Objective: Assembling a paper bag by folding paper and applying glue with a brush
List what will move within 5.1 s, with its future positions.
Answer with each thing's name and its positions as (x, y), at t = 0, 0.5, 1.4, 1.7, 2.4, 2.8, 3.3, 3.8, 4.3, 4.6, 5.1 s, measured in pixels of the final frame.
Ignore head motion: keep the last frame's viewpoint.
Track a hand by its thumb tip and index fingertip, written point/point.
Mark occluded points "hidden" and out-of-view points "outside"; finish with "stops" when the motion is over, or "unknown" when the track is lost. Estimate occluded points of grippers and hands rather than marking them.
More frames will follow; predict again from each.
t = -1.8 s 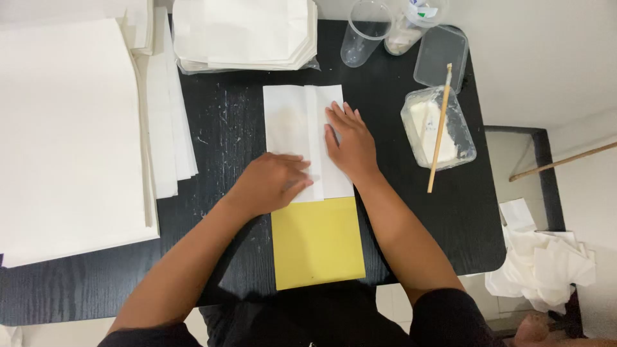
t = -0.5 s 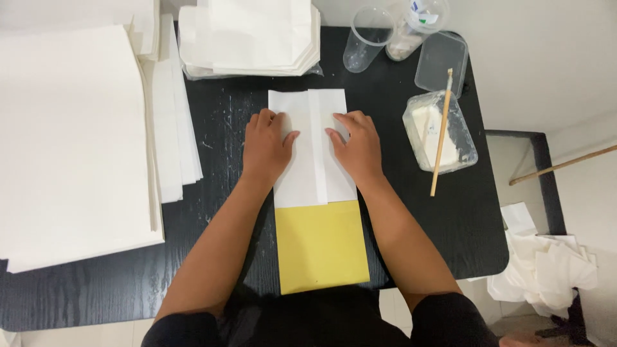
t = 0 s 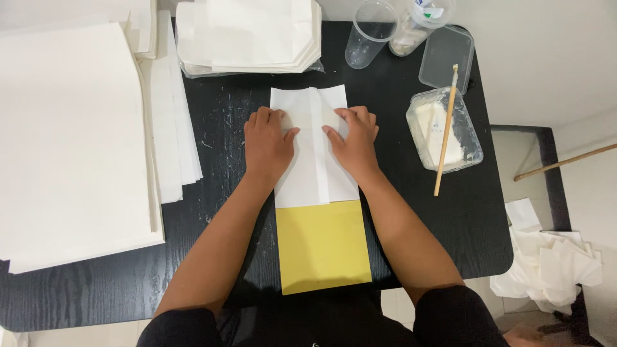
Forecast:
left hand: (296, 128)/(282, 116) (302, 127)/(298, 116) (327, 162)/(321, 143) (328, 173)/(321, 159) (316, 197)/(313, 164) (309, 150)/(307, 142) (326, 169)/(322, 107) (327, 156)/(325, 108) (326, 173)/(327, 104) stops
right hand: (327, 127)/(336, 115) (325, 128)/(330, 117) (346, 145)/(329, 106) (339, 139)/(332, 106) (315, 148)/(324, 115) (311, 163)/(320, 116) (320, 145)/(326, 113) (330, 134)/(335, 104) (317, 153)/(334, 106) (325, 146)/(349, 99) (327, 142)/(343, 108)

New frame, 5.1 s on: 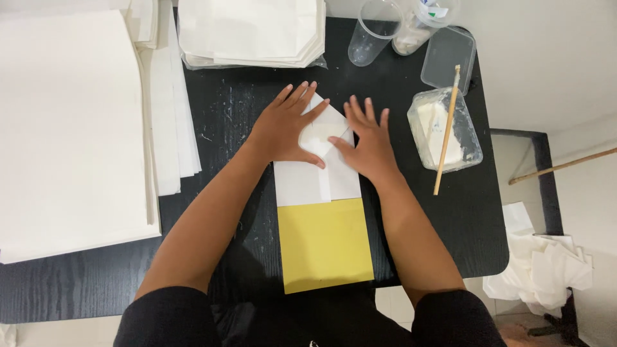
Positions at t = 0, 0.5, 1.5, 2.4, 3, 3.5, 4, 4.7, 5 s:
left hand: (326, 170)/(329, 101) (327, 168)/(332, 107) (305, 175)/(311, 147) (323, 122)/(319, 91) (305, 181)/(315, 157) (319, 131)/(319, 97) (305, 179)/(319, 152) (324, 139)/(322, 100) (322, 161)/(322, 120)
right hand: (328, 139)/(345, 105) (315, 145)/(334, 109) (309, 154)/(328, 115) (305, 156)/(332, 115) (310, 157)/(331, 117) (308, 159)/(330, 117) (310, 164)/(330, 115) (308, 162)/(330, 116) (324, 145)/(329, 117)

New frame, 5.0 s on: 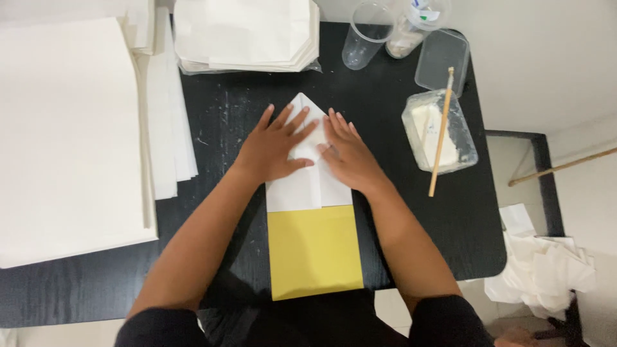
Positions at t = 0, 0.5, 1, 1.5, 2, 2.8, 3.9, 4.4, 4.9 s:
left hand: (317, 162)/(317, 122) (299, 162)/(310, 148) (302, 165)/(309, 151) (291, 156)/(301, 147) (298, 158)/(301, 152) (302, 146)/(302, 136) (311, 143)/(288, 100) (304, 132)/(277, 93) (301, 142)/(280, 93)
right hand: (319, 146)/(324, 119) (330, 151)/(312, 135) (322, 160)/(310, 150) (318, 161)/(308, 154) (311, 163)/(307, 165) (307, 136)/(306, 136) (314, 135)/(335, 113) (310, 142)/(326, 114) (310, 141)/(329, 110)

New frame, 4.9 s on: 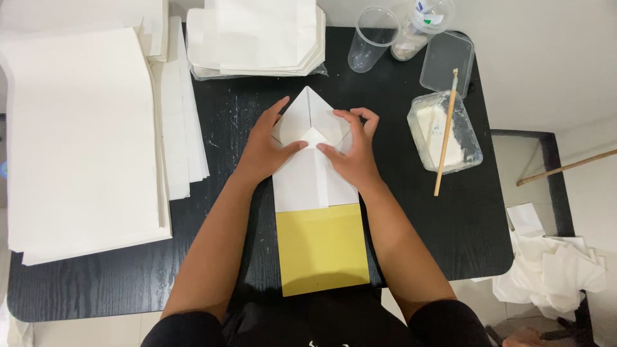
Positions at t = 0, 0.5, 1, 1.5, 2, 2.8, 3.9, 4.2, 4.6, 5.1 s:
white paper bag with yellow card insert: (316, 190) (317, 188) (320, 185) (320, 188) (321, 187) (322, 193) (324, 200) (325, 198) (323, 199) (323, 203)
left hand: (307, 145)/(287, 98) (306, 140)/(286, 98) (305, 143)/(281, 96) (304, 142)/(283, 98) (310, 146)/(287, 97) (321, 131)/(294, 131) (334, 116)/(341, 113) (321, 114)/(319, 107) (300, 125)/(304, 113) (323, 125)/(334, 124)
right hand: (316, 144)/(335, 114) (329, 134)/(336, 112) (339, 133)/(356, 107) (325, 141)/(350, 109) (338, 135)/(354, 108) (321, 142)/(354, 111) (323, 141)/(354, 108) stops

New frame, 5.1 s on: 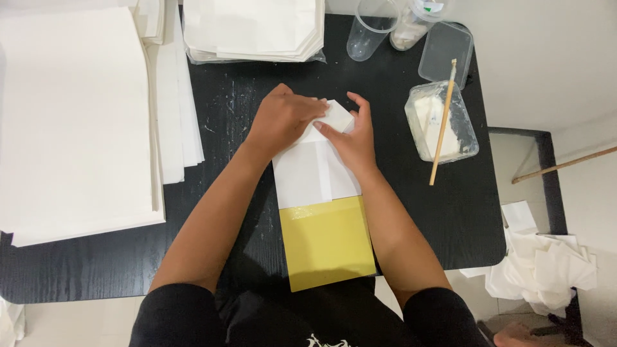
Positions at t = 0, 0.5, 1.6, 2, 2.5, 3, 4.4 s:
left hand: (321, 110)/(332, 109) (312, 114)/(315, 83) (330, 101)/(331, 100) (299, 106)/(297, 107) (305, 117)/(307, 97) (307, 134)/(309, 124) (305, 128)/(304, 119)
right hand: (317, 125)/(349, 93) (321, 121)/(351, 89) (317, 122)/(336, 114) (322, 119)/(340, 114) (319, 121)/(340, 114) (320, 125)/(316, 111) (318, 132)/(314, 120)

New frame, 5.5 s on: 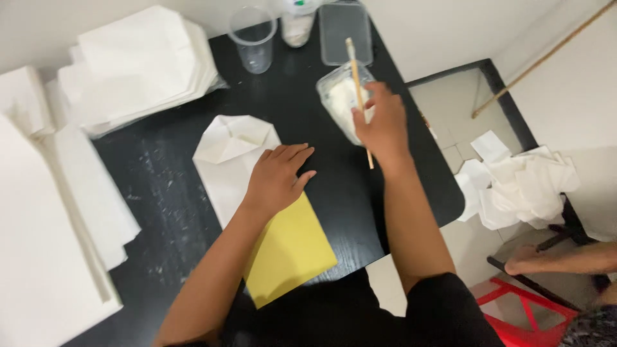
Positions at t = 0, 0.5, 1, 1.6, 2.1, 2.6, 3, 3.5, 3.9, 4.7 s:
wooden-handled glue brush: (360, 102) (394, 108) (420, 92) (425, 81) (441, 87) (443, 91) (456, 98) (315, 81) (292, 98) (282, 104)
left hand: (311, 173)/(311, 151) (314, 174)/(314, 156) (313, 172)/(313, 154) (314, 171)/(314, 154) (313, 172)/(313, 154) (313, 172)/(312, 154) (313, 173)/(304, 149) (241, 169)/(235, 155) (240, 169)/(237, 167) (252, 168)/(197, 140)
right hand: (356, 113)/(366, 88) (388, 107)/(383, 98) (398, 94)/(391, 97) (393, 89)/(394, 90) (404, 88)/(404, 89) (434, 85)/(424, 89) (443, 93)/(439, 96) (279, 90)/(297, 84) (269, 105)/(281, 99) (252, 126)/(264, 113)

